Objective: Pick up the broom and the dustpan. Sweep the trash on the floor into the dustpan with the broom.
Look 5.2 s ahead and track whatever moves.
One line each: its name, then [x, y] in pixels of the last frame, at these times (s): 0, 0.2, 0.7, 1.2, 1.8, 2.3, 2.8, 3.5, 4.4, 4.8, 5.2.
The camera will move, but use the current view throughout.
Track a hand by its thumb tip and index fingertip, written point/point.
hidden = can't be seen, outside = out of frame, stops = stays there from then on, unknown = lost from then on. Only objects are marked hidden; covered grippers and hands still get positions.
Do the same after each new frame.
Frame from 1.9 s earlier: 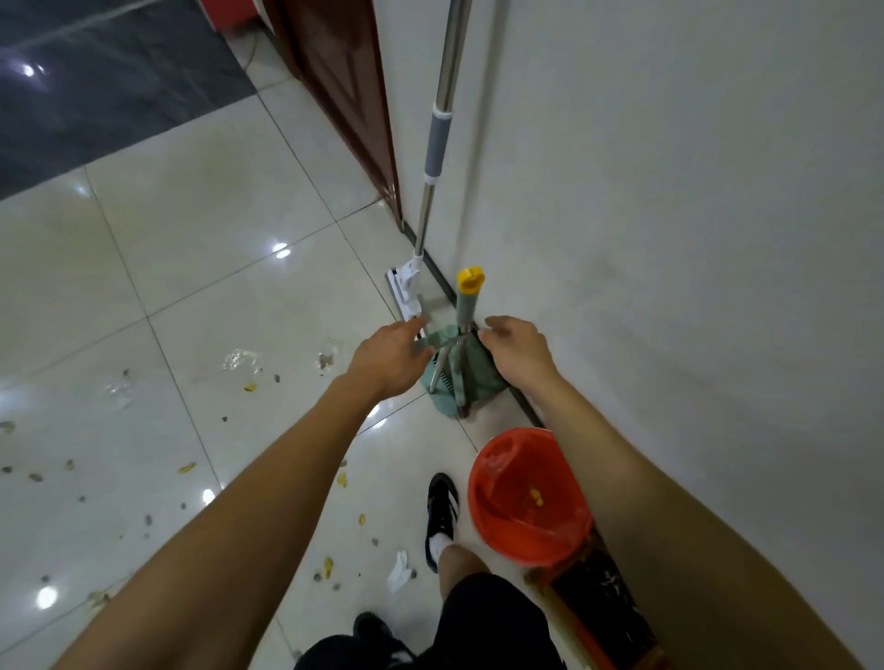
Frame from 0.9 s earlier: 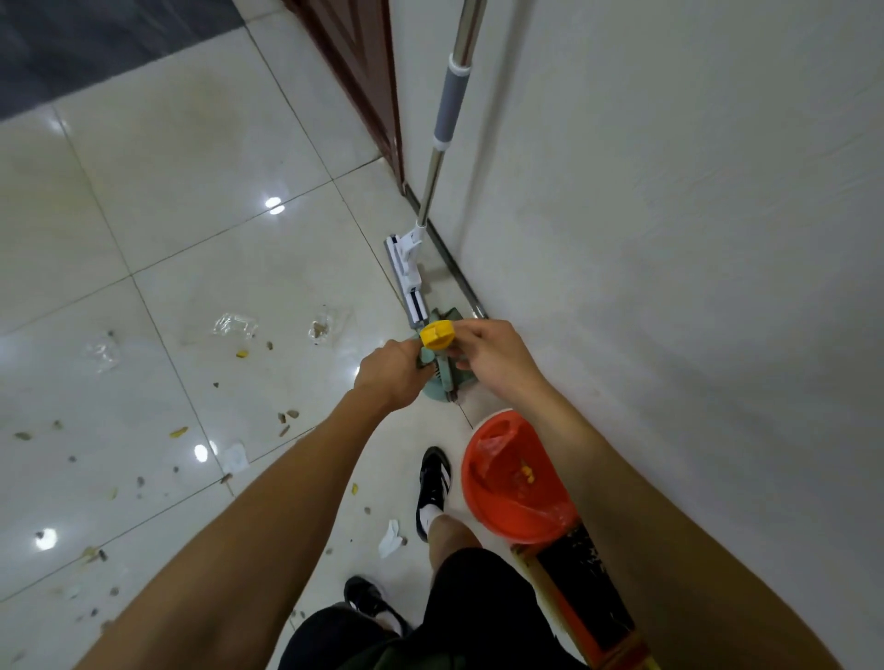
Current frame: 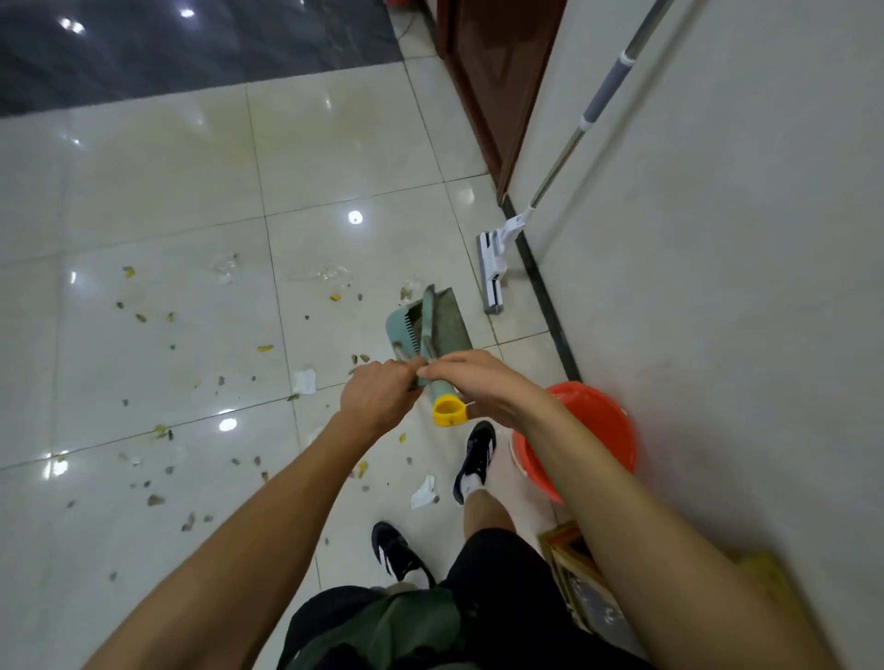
green broom with metal pole and yellow tip: [431, 354] [395, 386] [370, 428] [366, 414] [354, 406] [354, 394] [360, 339] [276, 350] [84, 629] outside outside
green long-handled dustpan: [425, 329] [395, 348] [361, 379] [340, 341] [303, 319] [265, 342] [355, 415] [332, 428] [186, 647] outside outside
left hand: [419, 380]/[417, 369] [391, 414]/[386, 404] [367, 454]/[369, 432] [363, 453]/[360, 427] [355, 457]/[351, 429] [348, 451]/[346, 429] [338, 472]/[329, 460] [311, 524]/[302, 512] outside outside outside
right hand: [419, 371]/[423, 378] [387, 421]/[391, 423] [371, 488]/[376, 474] [383, 483]/[378, 459] [390, 488]/[376, 441] [399, 480]/[384, 450] [453, 451]/[425, 398] [448, 463]/[446, 465] outside outside outside

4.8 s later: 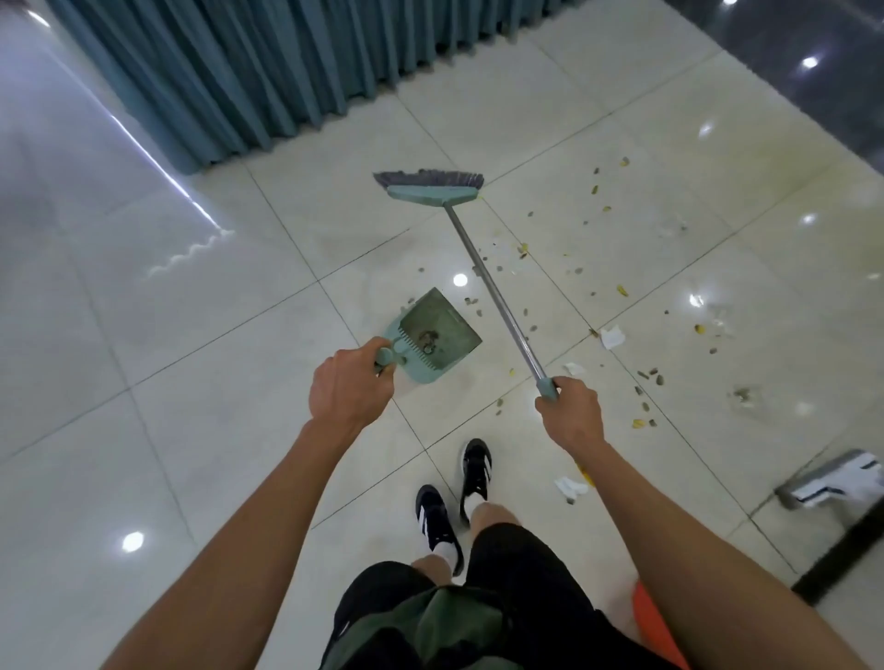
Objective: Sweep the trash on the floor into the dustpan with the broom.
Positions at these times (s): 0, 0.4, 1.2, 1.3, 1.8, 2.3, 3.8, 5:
green broom with metal pole and yellow tip: [488, 279] [441, 282] [340, 306] [344, 307] [408, 303] [488, 310] [499, 374] [403, 227]
green long-handled dustpan: [431, 337] [377, 312] [272, 326] [277, 321] [323, 297] [406, 297] [395, 341] [333, 218]
scattered shells, peels and paper scraps: [566, 297] [566, 297] [566, 297] [566, 297] [566, 297] [566, 297] [565, 288] [505, 218]
left hand: [390, 359]/[388, 347] [332, 341]/[331, 336] [241, 349]/[247, 341] [245, 345]/[249, 337] [289, 317]/[296, 311] [360, 303]/[365, 301] [357, 342]/[365, 337] [298, 219]/[305, 217]
right hand: [546, 402]/[543, 402] [492, 364]/[495, 352] [387, 355]/[387, 357] [384, 351]/[385, 355] [459, 342]/[457, 345] [534, 354]/[534, 356] [558, 432]/[553, 431] [437, 273]/[436, 281]

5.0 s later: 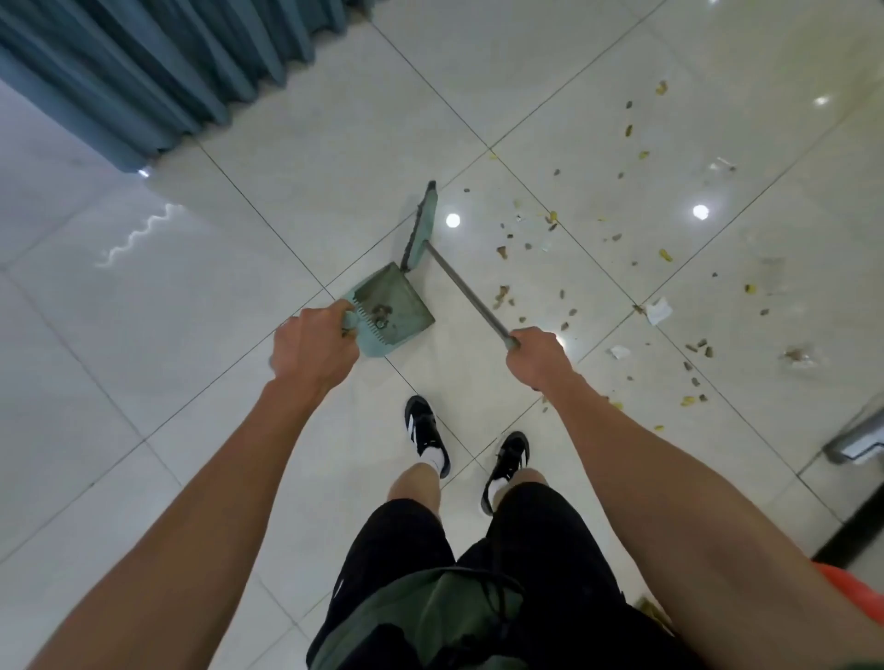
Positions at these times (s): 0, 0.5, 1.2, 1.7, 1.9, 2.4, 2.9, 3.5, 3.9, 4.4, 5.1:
green broom with metal pole and yellow tip: [461, 286] [492, 269] [617, 321] [534, 201] [501, 163] [505, 131] [583, 203] [641, 192] [612, 105] [607, 99] [672, 159]
green long-handled dustpan: [385, 311] [421, 278] [529, 258] [448, 170] [421, 134] [428, 91] [505, 109] [584, 110] [551, 30] outside [638, 14]
scattered shells, peels and paper scraps: [601, 269] [611, 260] [631, 270] [617, 254] [617, 254] [617, 254] [628, 261] [635, 268] [635, 268] [638, 242] [658, 233]
left hand: [343, 326]/[348, 315] [388, 288]/[390, 279] [484, 253]/[489, 243] [407, 163]/[414, 158] [379, 125]/[388, 120] [391, 87]/[396, 86] [465, 95]/[473, 94] [548, 80]/[555, 81] outside outside outside
right hand: [516, 347]/[512, 351] [535, 332]/[534, 331] [647, 402]/[643, 400] [573, 283]/[566, 283] [539, 230]/[538, 235] [531, 194]/[530, 203] [608, 271]/[609, 282] [649, 277]/[640, 282] [616, 167]/[614, 179] [604, 160]/[598, 173] [651, 221]/[646, 231]

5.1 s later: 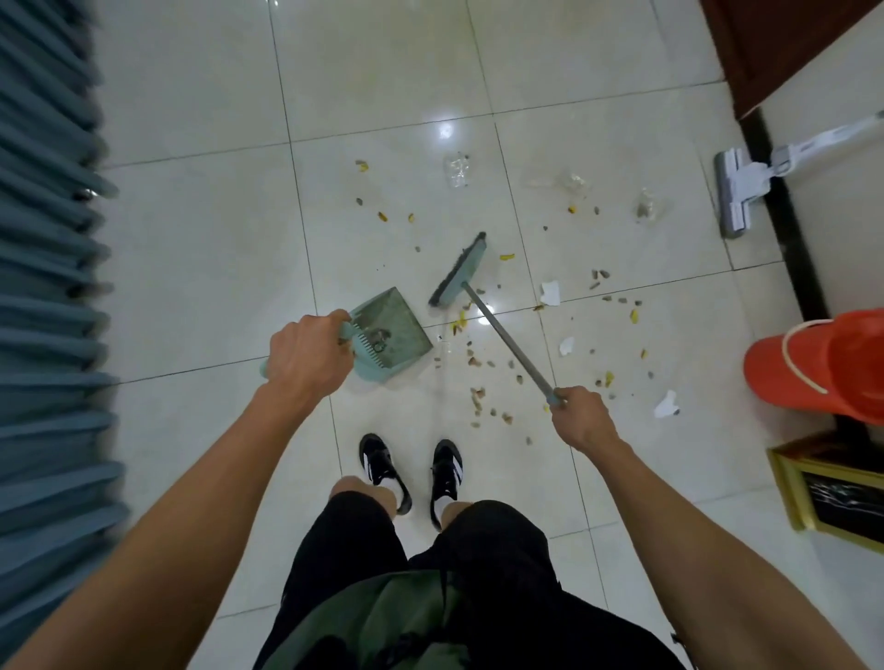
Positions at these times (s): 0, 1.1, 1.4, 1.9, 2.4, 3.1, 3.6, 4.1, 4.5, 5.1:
green broom with metal pole and yellow tip: [503, 333] [337, 209] [382, 224] [459, 274] [431, 260] [394, 287] [509, 321] [477, 261] [392, 163] [335, 79]
green long-handled dustpan: [385, 334] [238, 216] [288, 217] [350, 233] [319, 230] [267, 267] [392, 293] [376, 244] [301, 145] [258, 62]
scattered shells, peels and paper scraps: [522, 318] [450, 245] [472, 251] [504, 285] [492, 301] [492, 301] [531, 319] [535, 330] stops
left hand: [335, 337]/[345, 326] [195, 236]/[205, 224] [239, 223]/[252, 216] [304, 224]/[319, 222] [265, 222]/[279, 218] [222, 268]/[238, 258] [341, 276]/[350, 273] [326, 228]/[336, 226] [247, 134]/[258, 131] [194, 53]/[205, 52]
right hand: [556, 402]/[554, 398] [375, 255]/[379, 257] [430, 278]/[431, 280] [492, 343]/[496, 341] [466, 340]/[464, 331] [436, 353]/[436, 348] [541, 395]/[541, 389] [513, 338]/[504, 334] [425, 235]/[426, 235] [369, 138]/[366, 145]

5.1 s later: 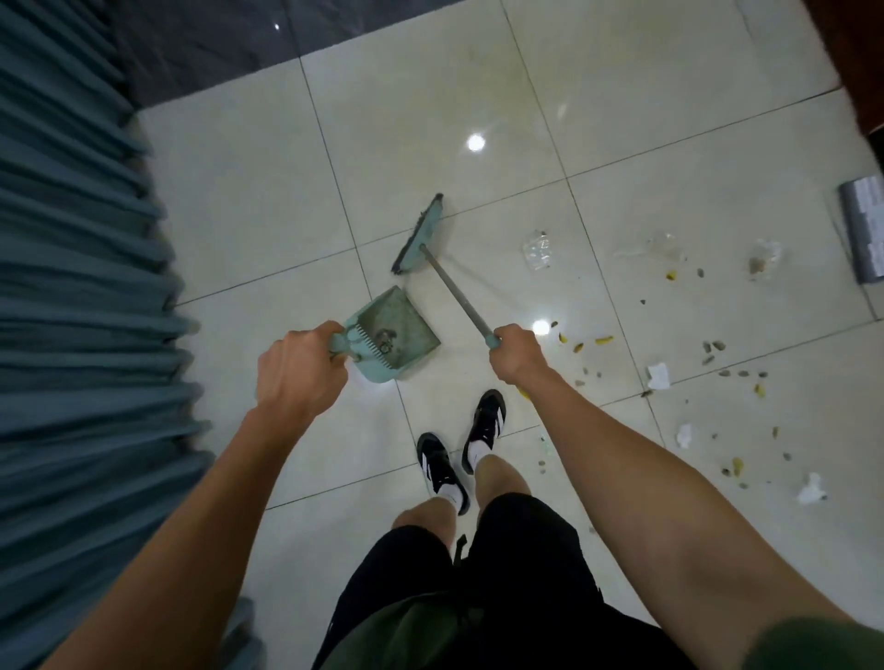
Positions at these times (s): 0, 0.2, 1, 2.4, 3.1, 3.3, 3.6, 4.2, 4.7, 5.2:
green broom with metal pole and yellow tip: [453, 287] [465, 283] [610, 413] [688, 376] [688, 214] [691, 200] [706, 234] [700, 359] [650, 285] [656, 343]
green long-handled dustpan: [392, 334] [399, 319] [495, 359] [628, 320] [634, 150] [651, 118] [671, 121] [672, 226] [607, 213] [613, 241]
scattered shells, peels and paper scraps: [646, 407] [650, 397] [669, 449] [654, 408] [654, 408] [654, 408] [741, 324] [734, 409] stops
crumpled clear plastic wrapper: [537, 250] [537, 250] [665, 334] [667, 322] [667, 322] [667, 322] [667, 322] [690, 359] [734, 339] [734, 339]
thin clear plastic film: [663, 244] [663, 244] [663, 244] [663, 244] [663, 244] [663, 244] [763, 199] [776, 334] stops
left hand: [329, 351]/[337, 339] [346, 325]/[354, 316] [456, 332]/[468, 323] [601, 271]/[600, 271] [604, 110]/[603, 116] [626, 80]/[623, 85] [643, 82]/[648, 91] [650, 176]/[650, 179] [582, 162]/[586, 163] [611, 193]/[616, 194]
right hand: [502, 354]/[496, 355] [516, 346]/[511, 345] [616, 500]/[620, 498] [670, 477]/[663, 463] [679, 295]/[672, 293] [674, 273]/[666, 273] [680, 297]/[675, 303] [660, 425]/[654, 423] [639, 360]/[629, 359] [633, 429]/[632, 424]

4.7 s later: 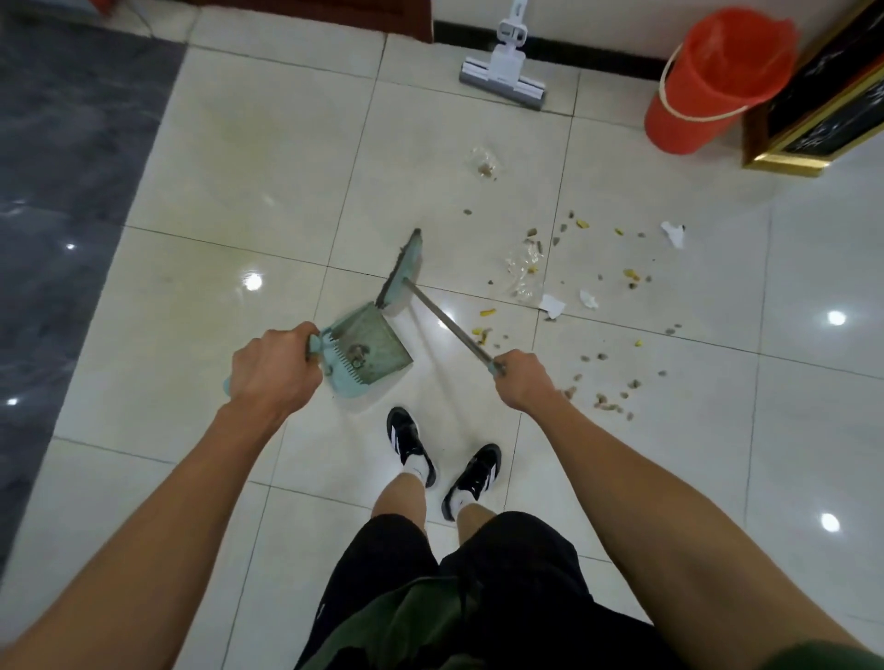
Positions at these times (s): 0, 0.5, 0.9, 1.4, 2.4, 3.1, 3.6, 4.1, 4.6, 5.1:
green broom with metal pole and yellow tip: [446, 321] [495, 341] [574, 371] [543, 307] [450, 131] [483, 114] [513, 218] [527, 196] [573, 156] [585, 191]
green long-handled dustpan: [363, 349] [389, 360] [468, 370] [445, 315] [361, 112] [398, 73] [392, 108] [432, 109] [502, 81] [554, 60]
scattered shells, peels and paper scraps: [573, 315] [573, 315] [611, 343] [577, 320] [577, 320] [577, 320] [575, 314] [578, 309] stops
crumpled clear plastic wrapper: [522, 283] [522, 283] [580, 311] [574, 290] hidden hidden hidden hidden hidden hidden
thin clear plastic film: [529, 257] [529, 257] [592, 279] [576, 257] hidden hidden hidden hidden hidden hidden
clear plastic wrapper with brown scraps: [485, 164] [485, 164] [485, 164] [485, 164] [485, 164] [494, 172] [548, 288] [561, 286] stops
left hand: [308, 351]/[311, 345] [348, 344]/[352, 338] [424, 348]/[426, 343] [389, 293]/[393, 290] [311, 91]/[313, 92] [362, 57]/[364, 58] [356, 78]/[359, 79] [399, 73]/[401, 76] [468, 44]/[472, 44] [534, 16]/[540, 25]
right hand: [501, 368]/[497, 370] [553, 406]/[550, 400] [619, 447]/[619, 443] [589, 391]/[574, 390] [478, 188]/[477, 189] [504, 170]/[501, 176] [518, 277]/[522, 282] [516, 261]/[514, 267] [555, 213]/[552, 213] [562, 254]/[559, 252]

